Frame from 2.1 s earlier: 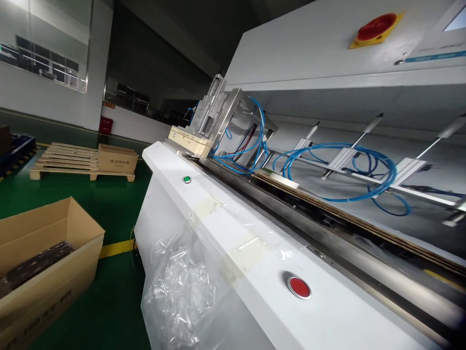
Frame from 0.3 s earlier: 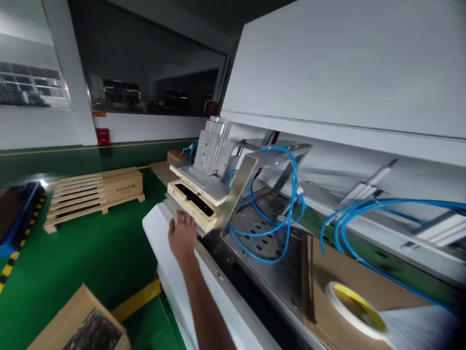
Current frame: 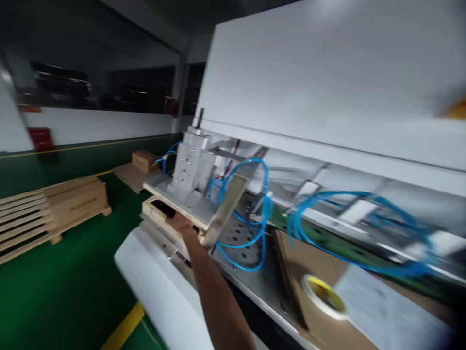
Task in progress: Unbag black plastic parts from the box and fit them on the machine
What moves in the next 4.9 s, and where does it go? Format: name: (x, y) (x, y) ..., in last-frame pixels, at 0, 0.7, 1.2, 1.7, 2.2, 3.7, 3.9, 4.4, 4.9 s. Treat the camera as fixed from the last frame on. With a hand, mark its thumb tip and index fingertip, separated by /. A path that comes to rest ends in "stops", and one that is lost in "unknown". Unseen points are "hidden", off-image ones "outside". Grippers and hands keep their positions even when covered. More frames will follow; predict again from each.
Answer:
black plastic part: (173, 251) outside outside outside outside outside outside outside outside

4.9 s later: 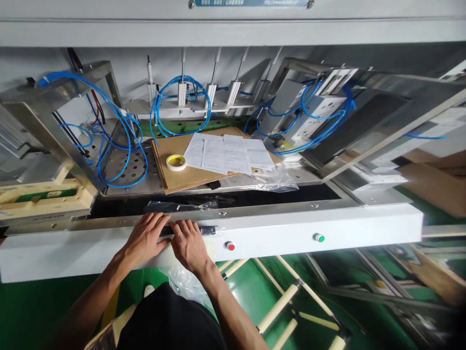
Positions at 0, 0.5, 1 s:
left hand: (165, 235)/(170, 219) (163, 222)/(166, 222) (163, 235)/(167, 226)
right hand: (174, 235)/(168, 222) (167, 216)/(171, 218) (169, 215)/(171, 218)

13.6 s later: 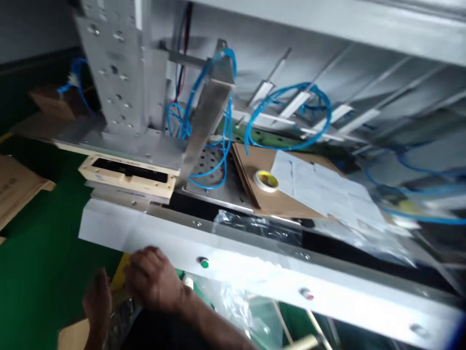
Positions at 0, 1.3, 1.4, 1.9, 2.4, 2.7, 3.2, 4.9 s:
clear plastic bag: (258, 236) (258, 236) (258, 236) (253, 257) (255, 249) (253, 249) (245, 252) hidden
left hand: (110, 271)/(111, 270) (195, 295)/(190, 273) (195, 295)/(191, 273) (234, 263)/(232, 243) (226, 236)/(219, 223) (227, 237)/(221, 228) (210, 254)/(210, 236) unknown
right hand: (131, 274)/(125, 263) (412, 348)/(418, 346) (410, 346)/(419, 344) (279, 292)/(278, 269) (287, 283)/(286, 253) (283, 271)/(286, 249) (259, 273)/(274, 241) unknown

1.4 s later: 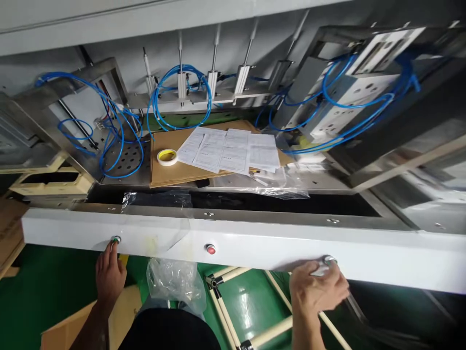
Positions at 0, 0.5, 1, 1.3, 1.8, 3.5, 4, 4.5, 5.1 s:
clear plastic bag: (157, 214) (156, 212) (170, 209) (168, 209) (157, 212) hidden hidden hidden hidden
left hand: (119, 256)/(116, 240) (141, 221)/(141, 206) (147, 205)/(147, 197) (147, 205)/(150, 201) (120, 218)/(120, 204) unknown
right hand: (312, 259)/(328, 258) (168, 232)/(168, 214) (182, 225)/(190, 204) (179, 217)/(186, 200) (174, 228)/(185, 198) unknown

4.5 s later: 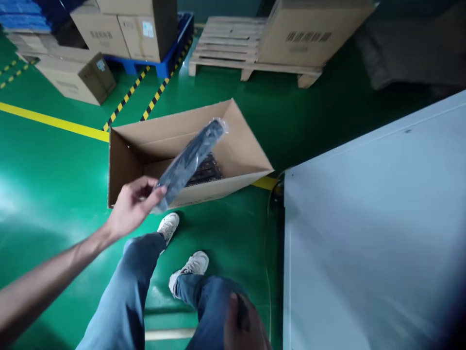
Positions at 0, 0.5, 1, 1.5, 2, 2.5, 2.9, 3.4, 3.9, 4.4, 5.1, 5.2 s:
black plastic part in clear bag: (189, 163) outside outside outside (131, 340) (112, 344) (108, 324) outside outside outside outside outside
left hand: (167, 184)/(164, 191) outside outside unknown
right hand: (235, 299)/(238, 291) outside/(193, 327) outside outside outside outside outside outside outside outside unknown

